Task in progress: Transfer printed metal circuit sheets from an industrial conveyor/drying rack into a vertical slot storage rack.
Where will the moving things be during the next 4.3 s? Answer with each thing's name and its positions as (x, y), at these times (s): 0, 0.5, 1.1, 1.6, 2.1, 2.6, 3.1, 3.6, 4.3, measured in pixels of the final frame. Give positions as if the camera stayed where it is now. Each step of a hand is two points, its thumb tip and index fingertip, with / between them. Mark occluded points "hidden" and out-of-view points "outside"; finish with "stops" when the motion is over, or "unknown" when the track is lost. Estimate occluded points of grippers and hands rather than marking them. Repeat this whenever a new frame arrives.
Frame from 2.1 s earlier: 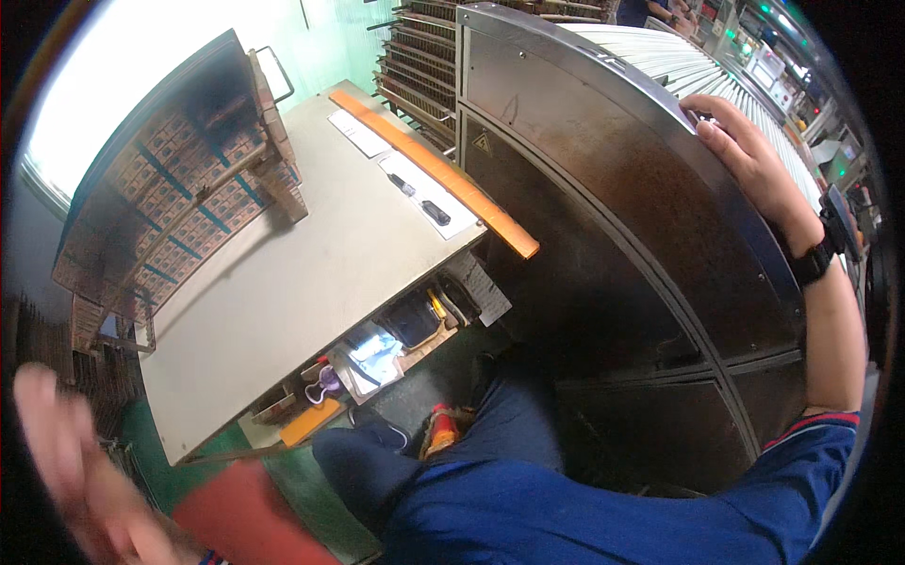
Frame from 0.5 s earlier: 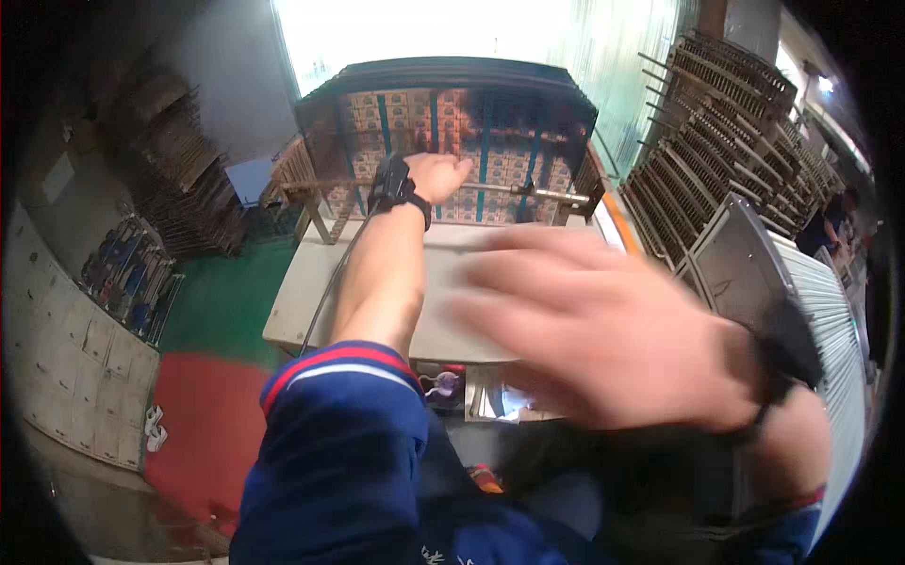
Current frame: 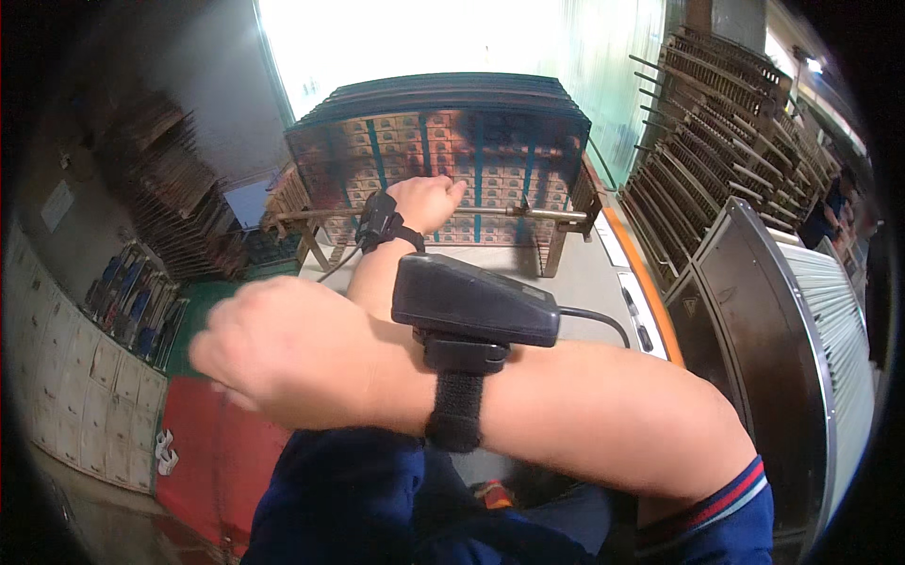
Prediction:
left hand: (464, 185)/(453, 190) (468, 182)/(455, 191) (466, 189)/(447, 201) (450, 188)/(434, 203) (464, 198)/(438, 212) (481, 220)/(444, 228) (496, 225)/(462, 227) stops
right hand: (242, 374)/(239, 358) (547, 358)/(504, 331) (807, 322)/(806, 300) (804, 325)/(805, 301) (802, 324)/(804, 299) (800, 324)/(803, 299) (806, 320)/(807, 294) (618, 512)/(594, 492) (373, 519)/(374, 504)

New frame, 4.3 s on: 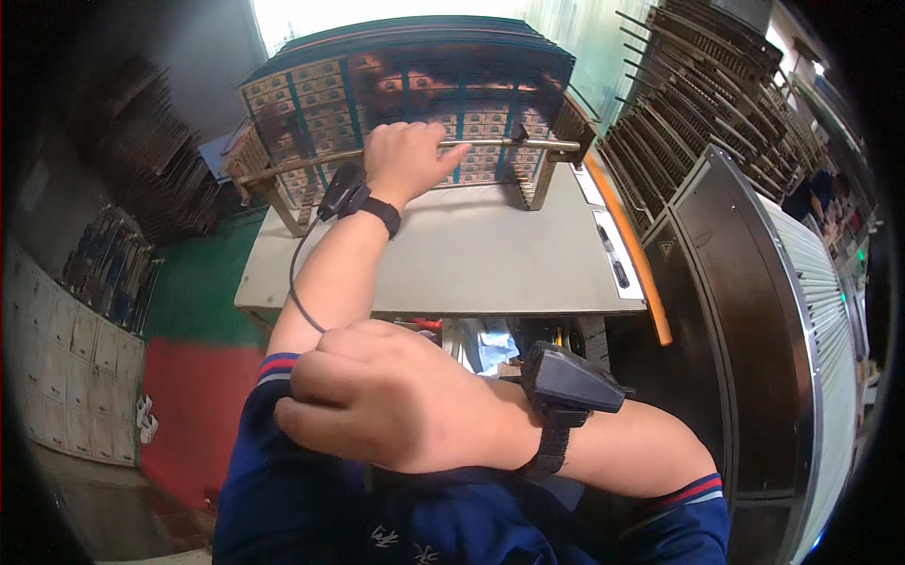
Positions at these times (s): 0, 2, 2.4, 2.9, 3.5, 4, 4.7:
left hand: (463, 149)/(431, 151) (457, 151)/(425, 152) (466, 148)/(435, 149) (467, 148)/(440, 141) (463, 147)/(429, 148) (495, 438)/(511, 425) (316, 419)/(312, 418)
right hand: (325, 443)/(326, 425) outside outside (352, 542)/(309, 527) (384, 556)/(342, 545) outside/(298, 545) outside/(281, 564)

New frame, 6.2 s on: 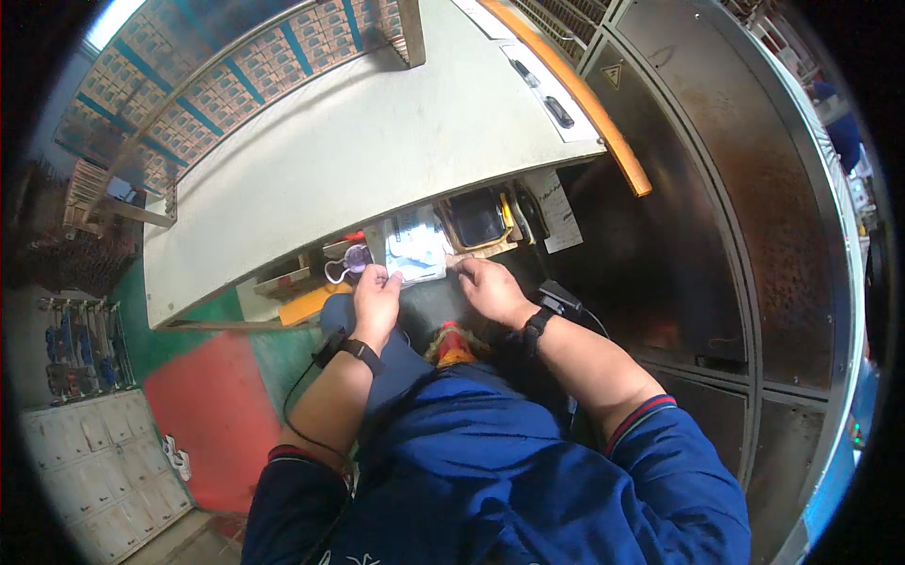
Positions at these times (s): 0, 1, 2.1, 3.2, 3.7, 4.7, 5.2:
small purple clip: hidden hidden (442, 279) (436, 268) (432, 256) outside outside
left hand: (399, 275)/(392, 279) (399, 278)/(394, 281) (423, 288)/(436, 291) (421, 264)/(435, 273) (412, 258)/(435, 266) (445, 271)/(456, 280) (434, 268)/(446, 277)
right hand: (461, 277)/(459, 269) (444, 239)/(445, 237) (445, 285)/(448, 284) (440, 287)/(438, 271) (438, 268)/(439, 254) outside outside

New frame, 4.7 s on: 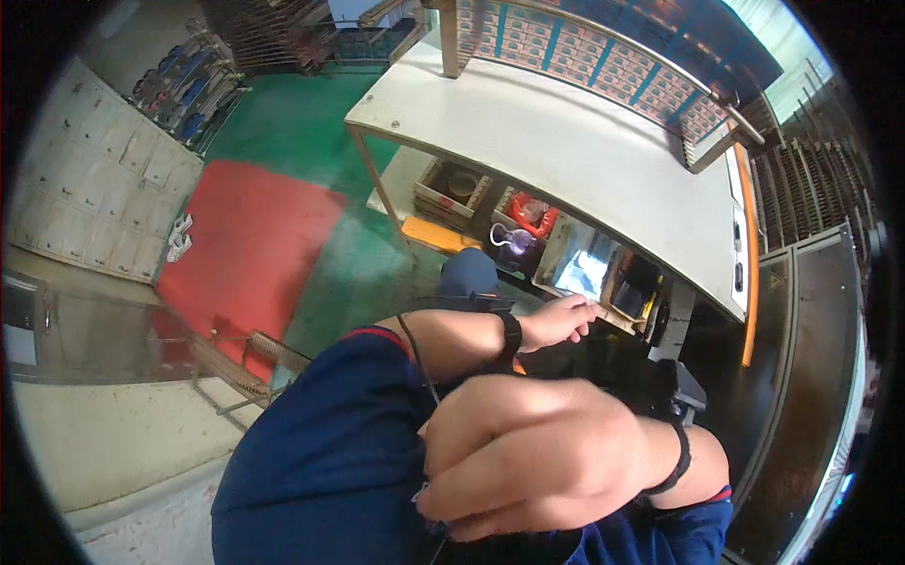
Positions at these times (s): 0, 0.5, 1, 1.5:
small purple clip: (421, 496) (478, 541) (525, 539) hidden
left hand: (596, 309)/(591, 321) (591, 300)/(588, 313) (584, 293)/(581, 310) (588, 290)/(584, 304)
right hand: (456, 533)/(426, 503) (509, 545)/(477, 518) (556, 537)/(522, 519) (502, 491)/(461, 479)

